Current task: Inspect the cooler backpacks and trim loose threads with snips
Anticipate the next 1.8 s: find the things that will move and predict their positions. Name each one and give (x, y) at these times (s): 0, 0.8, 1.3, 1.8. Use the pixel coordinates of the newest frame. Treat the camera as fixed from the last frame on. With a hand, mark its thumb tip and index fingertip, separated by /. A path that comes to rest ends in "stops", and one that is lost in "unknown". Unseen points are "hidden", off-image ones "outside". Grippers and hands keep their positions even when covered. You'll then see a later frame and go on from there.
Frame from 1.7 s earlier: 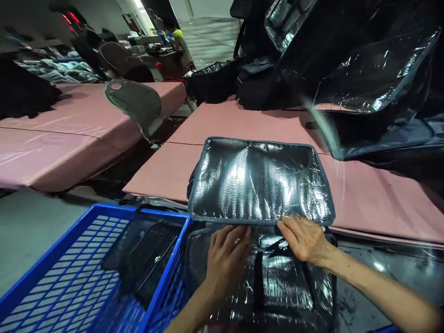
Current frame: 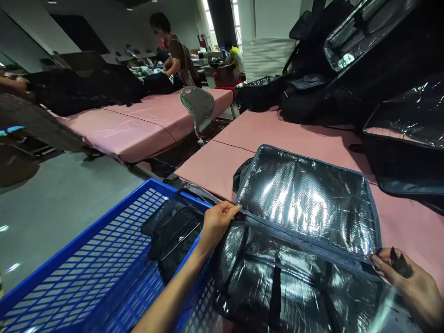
black thread snips: (400, 264) (280, 224) stops
left hand: (242, 207)/(240, 213) (259, 213)/(258, 218) (257, 212)/(257, 216) (241, 199)/(238, 205)
right hand: (375, 259)/(378, 258) (280, 225)/(279, 222) stops

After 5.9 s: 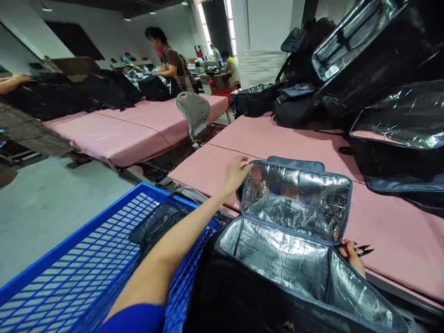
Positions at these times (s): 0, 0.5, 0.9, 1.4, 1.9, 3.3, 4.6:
camouflage cooler backpack: (291, 264) (286, 212) (285, 220) (282, 283) (265, 264) (275, 241) (273, 237)
black thread snips: (361, 250) (355, 259) (350, 268) (340, 284) (335, 298) (347, 207) (331, 189)
left hand: (255, 168)/(251, 167) (286, 246)/(298, 236) (290, 243)/(302, 233) (290, 241)/(296, 247) (218, 213)/(215, 215) (312, 198)/(316, 200) (299, 177)/(301, 176)

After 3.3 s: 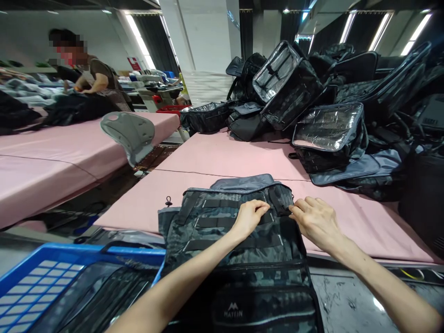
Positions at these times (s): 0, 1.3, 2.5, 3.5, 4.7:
camouflage cooler backpack: (237, 264) (235, 259) (231, 261) (233, 262) (233, 240)
black thread snips: (291, 209) (278, 196) (280, 187) (288, 219) (291, 192)
left hand: (266, 208)/(270, 209) (252, 191)/(255, 189) (232, 183)/(234, 186) (254, 206)/(259, 202) (278, 191)/(279, 189)
right hand: (293, 212)/(294, 213) (284, 195)/(283, 193) (276, 188)/(275, 185) (286, 216)/(278, 206) (288, 190)/(287, 190)

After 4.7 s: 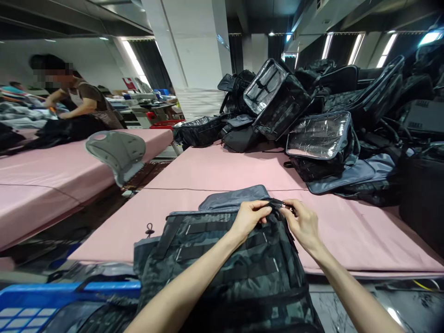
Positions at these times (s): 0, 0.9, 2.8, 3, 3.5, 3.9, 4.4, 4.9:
camouflage cooler backpack: (225, 273) (226, 280) (217, 296) (209, 295) (213, 284) (209, 283) (205, 282) (205, 280)
black thread snips: (289, 208) (295, 219) (265, 216) (206, 231) (167, 254) (168, 237) (161, 244) (161, 243)
left hand: (274, 209)/(275, 206) (269, 231)/(272, 229) (151, 244)/(157, 238) (155, 254)/(160, 239) (153, 253)/(160, 245) (151, 254)/(159, 246) (149, 255)/(156, 249) (148, 257)/(156, 249)
right hand: (285, 207)/(284, 205) (282, 218)/(283, 217) (262, 225)/(264, 215) (197, 238)/(203, 229) (174, 249)/(166, 246) (167, 243)/(170, 233) (165, 242)/(168, 237) (165, 242)/(169, 237)

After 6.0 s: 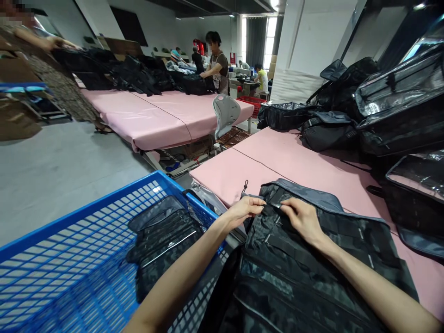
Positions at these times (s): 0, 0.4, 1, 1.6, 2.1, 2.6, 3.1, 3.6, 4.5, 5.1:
black thread snips: (277, 207) (274, 216) (313, 188) (334, 180) (296, 191) (292, 190) (276, 214) (279, 209) (278, 206) (274, 208)
left hand: (266, 211)/(267, 208) (267, 212)/(267, 209) (289, 197)/(293, 193) (291, 199)/(289, 205) (276, 188)/(278, 186) (268, 218)/(269, 208) (266, 212)/(261, 210) (271, 206)/(266, 212) (265, 204)/(263, 209) (264, 203)/(264, 208)
right hand: (283, 206)/(280, 206) (277, 213)/(271, 211) (299, 193)/(299, 198) (314, 181)/(308, 187) (289, 189)/(285, 201) (285, 194)/(291, 201) (280, 210)/(273, 209) (275, 207)/(274, 211) (282, 208)/(283, 205) (279, 209)/(284, 211)

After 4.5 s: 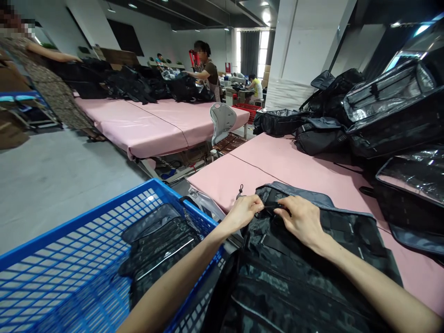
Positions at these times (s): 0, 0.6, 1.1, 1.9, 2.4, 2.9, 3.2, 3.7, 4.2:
camouflage cooler backpack: (309, 268) (308, 267) (307, 268) (307, 268) (303, 280) (338, 239) (351, 241) (354, 230) (350, 227)
black thread snips: (275, 208) (271, 210) (287, 204) (287, 209) (267, 205) outside outside outside (376, 262)
left hand: (262, 207)/(261, 211) (262, 206)/(262, 211) (254, 201)/(257, 205) (231, 208)/(232, 204) (225, 281)/(228, 266) (250, 191)/(249, 181) (318, 197)/(317, 187) (371, 264)/(361, 255) (365, 256)/(360, 255)
right hand: (279, 209)/(280, 206) (276, 211)/(281, 213) (282, 207)/(283, 199) (277, 209)/(281, 210) (257, 211)/(271, 213) outside outside (443, 291)/(431, 294) (386, 271)/(378, 260)

